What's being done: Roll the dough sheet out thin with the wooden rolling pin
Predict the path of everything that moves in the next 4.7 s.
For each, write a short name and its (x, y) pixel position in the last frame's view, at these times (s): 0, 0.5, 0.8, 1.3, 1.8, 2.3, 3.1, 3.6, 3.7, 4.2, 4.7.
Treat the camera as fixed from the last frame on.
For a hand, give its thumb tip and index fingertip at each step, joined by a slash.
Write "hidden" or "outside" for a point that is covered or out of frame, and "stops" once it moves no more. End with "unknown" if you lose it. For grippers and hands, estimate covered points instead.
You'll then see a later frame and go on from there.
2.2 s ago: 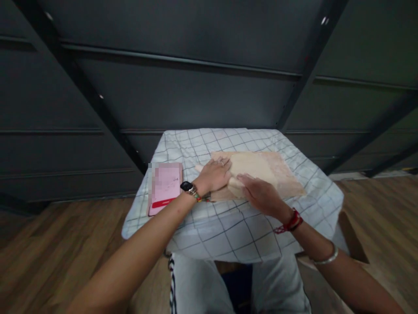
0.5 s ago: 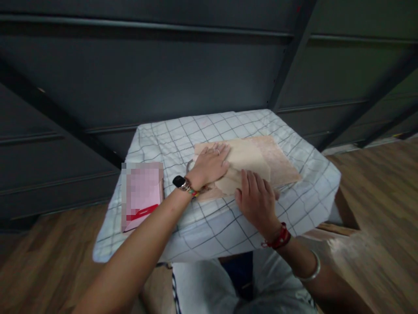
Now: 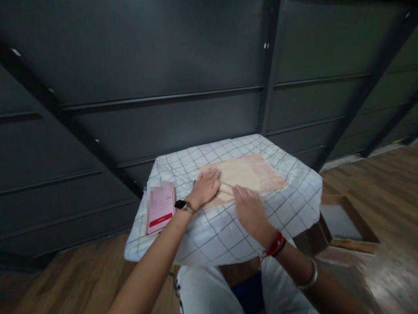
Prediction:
wooden rolling pin: (227, 188) (236, 182) (234, 188) (236, 184) (235, 190) (238, 185) (233, 192) (233, 190) (231, 194) stops
left hand: (218, 180)/(219, 172) (225, 174)/(227, 167) (225, 178)/(229, 171) (225, 175)/(226, 168) (227, 177)/(229, 169) (227, 177)/(227, 170) (224, 180)/(225, 172) (219, 184)/(220, 176) (219, 185)/(221, 177) (218, 188)/(219, 180) (216, 195)/(218, 185)
right hand: (239, 200)/(233, 190) (248, 184)/(245, 179) (252, 203)/(245, 189) (247, 191)/(246, 181) (253, 192)/(248, 183) (256, 193)/(248, 187) (254, 196)/(248, 186) (253, 197)/(248, 188) (254, 197)/(247, 189) (254, 199)/(247, 190) (251, 202)/(244, 193)

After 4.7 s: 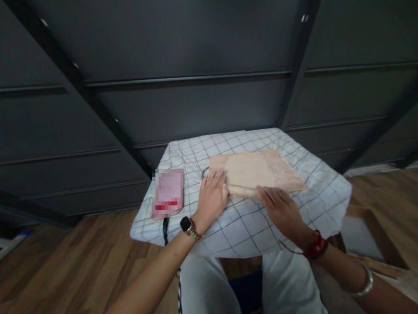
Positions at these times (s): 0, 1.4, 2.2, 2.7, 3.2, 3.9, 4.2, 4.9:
wooden rolling pin: (241, 191) (237, 189) (246, 177) (249, 176) (250, 185) (253, 190) (258, 192) (255, 177)
left hand: (224, 189)/(227, 180) (220, 187)/(220, 177) (236, 167)/(234, 166) (238, 172)/(237, 170) (239, 176)/(237, 172) (242, 195)/(240, 179) (248, 201)/(244, 181) (249, 170)/(249, 161)
right hand: (262, 203)/(255, 192) (256, 200)/(248, 190) (261, 175)/(254, 172) (265, 179)/(259, 175) (266, 183)/(261, 176) (271, 197)/(265, 190) (283, 193)/(273, 189) (263, 171)/(258, 165)

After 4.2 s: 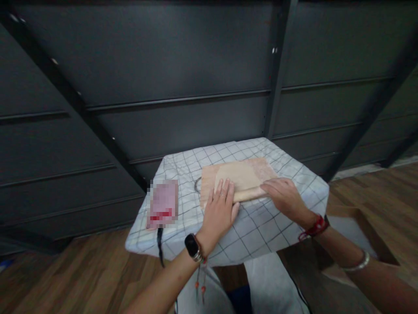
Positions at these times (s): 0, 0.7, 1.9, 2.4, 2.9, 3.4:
wooden rolling pin: (245, 195) (244, 183) (247, 194) (247, 201) (240, 177) (237, 176)
left hand: (236, 204)/(232, 186) (238, 176)/(238, 168) (238, 188)/(233, 174) (239, 208)/(237, 191) (232, 169)/(230, 169) (240, 193)/(238, 170)
right hand: (267, 195)/(258, 192) (251, 176)/(246, 171) (252, 189)/(248, 181) (256, 207)/(252, 199) (246, 176)/(242, 174) (241, 179)/(238, 170)

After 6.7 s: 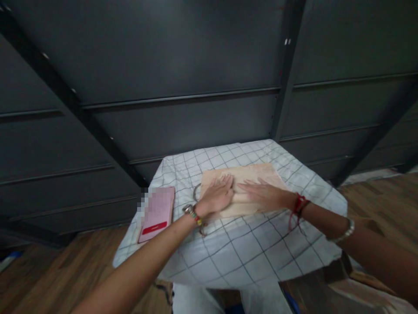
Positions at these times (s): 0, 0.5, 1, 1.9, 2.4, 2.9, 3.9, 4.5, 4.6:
wooden rolling pin: (240, 198) (242, 191) (243, 206) (244, 212) (246, 216) (248, 217) (233, 177) (234, 181) (232, 184)
right hand: (247, 190)/(235, 181) (245, 179)/(238, 170) (252, 205)/(245, 196) (257, 217)/(248, 209) (260, 219)/(252, 209) (267, 221)/(255, 214) (239, 167)/(237, 164) (239, 178)/(239, 174) (241, 184)/(242, 181)

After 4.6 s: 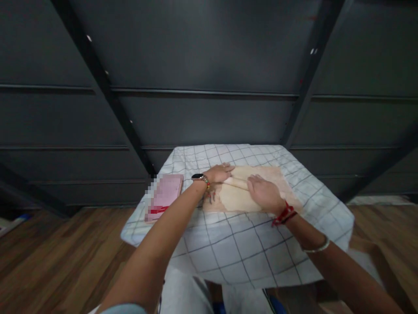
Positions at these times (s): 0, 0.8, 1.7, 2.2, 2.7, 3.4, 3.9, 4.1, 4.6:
wooden rolling pin: (239, 183) (239, 189) (245, 179) (248, 181) (248, 174) (245, 172) (244, 167) stops
left hand: (231, 175)/(234, 171) (230, 175)/(233, 169) (237, 172)/(235, 172) (245, 176)/(235, 175) (243, 170)/(238, 168) (240, 161)/(237, 165) (239, 153)/(235, 157) stops
right hand: (248, 184)/(249, 183) (249, 197)/(250, 192) (253, 171)/(253, 171) (254, 179)/(253, 171) (250, 166)/(249, 165) (246, 167)/(246, 168) (246, 158)/(247, 163) stops

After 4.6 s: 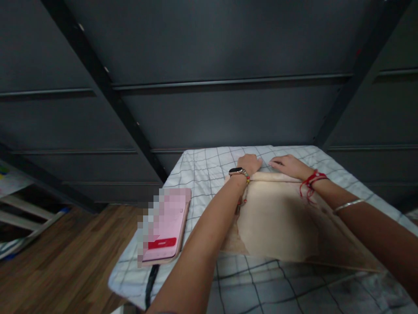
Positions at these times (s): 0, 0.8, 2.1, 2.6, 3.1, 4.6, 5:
wooden rolling pin: (269, 177) (269, 179) (271, 198) (267, 185) (270, 194) (270, 188) (266, 179)
left hand: (261, 158)/(255, 162) (262, 163)/(256, 167) (267, 192)/(259, 181) unknown
right hand: (270, 164)/(270, 168) (270, 169)/(270, 174) (283, 199)/(275, 184) (278, 176)/(269, 173) (281, 198)/(270, 183) (277, 183)/(278, 185) (274, 172)/(274, 175)

